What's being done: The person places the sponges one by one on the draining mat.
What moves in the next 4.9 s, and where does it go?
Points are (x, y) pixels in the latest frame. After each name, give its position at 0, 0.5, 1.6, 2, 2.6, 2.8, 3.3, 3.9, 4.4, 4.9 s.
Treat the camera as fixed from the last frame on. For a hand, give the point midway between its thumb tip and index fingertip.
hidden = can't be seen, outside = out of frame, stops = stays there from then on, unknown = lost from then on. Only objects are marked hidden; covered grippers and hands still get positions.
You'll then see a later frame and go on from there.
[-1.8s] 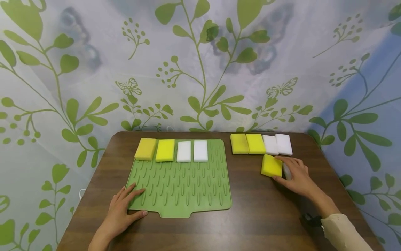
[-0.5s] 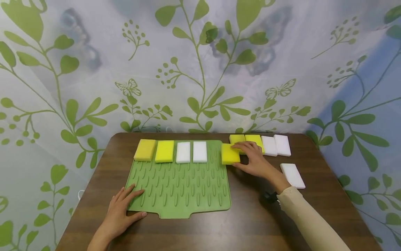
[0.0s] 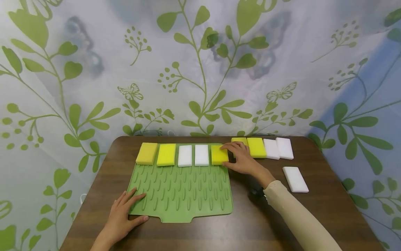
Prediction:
white sponge: (295, 179) (295, 179) (295, 179) (295, 179) (295, 178) (294, 178) (288, 178) (263, 173) (233, 170) (196, 173)
right hand: (224, 156) (223, 157) (253, 166) (281, 174) (294, 179) (294, 179) (290, 178) (265, 174) (235, 171) (198, 173)

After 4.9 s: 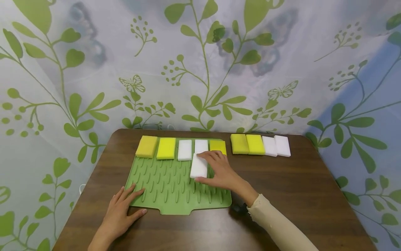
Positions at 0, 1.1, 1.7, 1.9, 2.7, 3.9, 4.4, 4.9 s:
white sponge: (199, 166) (141, 174) (135, 175) (136, 174) stops
left hand: (148, 202) (145, 203) (143, 207) (143, 207) (140, 205) stops
right hand: (199, 168) (141, 174) (135, 175) (136, 175) (190, 156) (248, 143) stops

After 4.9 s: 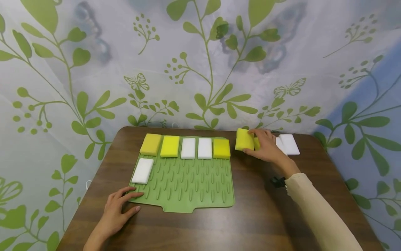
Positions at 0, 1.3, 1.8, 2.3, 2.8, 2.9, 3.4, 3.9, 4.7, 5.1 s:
yellow sponge: (245, 140) (208, 159) (189, 164) (168, 171) stops
yellow sponge: (257, 144) (257, 144) (257, 144) (257, 144) (257, 144) (257, 144) (257, 144) (257, 144) (263, 147) (265, 145)
right hand: (250, 141) (212, 159) (192, 166) (170, 171) (168, 172) (168, 172) (177, 169) (214, 150) (258, 148) (265, 147)

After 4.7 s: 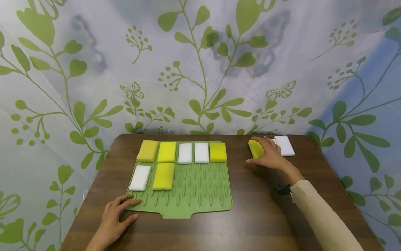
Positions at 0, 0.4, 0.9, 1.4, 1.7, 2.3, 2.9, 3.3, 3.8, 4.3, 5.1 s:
yellow sponge: (256, 149) (259, 148) (259, 147) (259, 148) (258, 148) (250, 152) (240, 159) (232, 164) (220, 169) (205, 174) (187, 175)
right hand: (253, 150) (260, 148) (262, 149) (262, 149) (261, 149) (253, 153) (242, 161) (234, 166) (222, 171) (207, 175) (189, 176)

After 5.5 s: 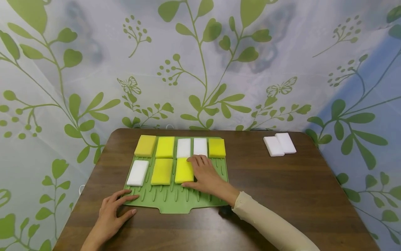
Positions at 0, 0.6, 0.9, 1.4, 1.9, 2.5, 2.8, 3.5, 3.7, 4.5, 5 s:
white sponge: (273, 146) (273, 146) (273, 146) (273, 146) (273, 146) (273, 146) (274, 145) (270, 147) (269, 146) (267, 149) (256, 153)
right hand: (187, 173) (186, 173) (187, 173) (206, 164) (242, 153) (269, 149) (274, 146) (271, 150) (272, 150) (271, 151) (260, 156)

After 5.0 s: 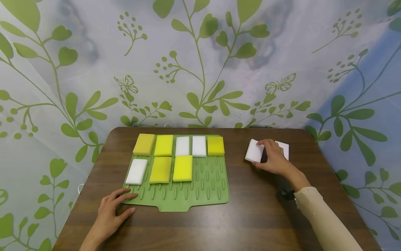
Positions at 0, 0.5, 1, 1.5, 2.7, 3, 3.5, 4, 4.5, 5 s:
white sponge: (254, 151) (240, 161) (227, 167) (210, 171) (201, 171) stops
right hand: (259, 154) (244, 164) (231, 170) (214, 175) (211, 172) (223, 168) (252, 161) (279, 154) stops

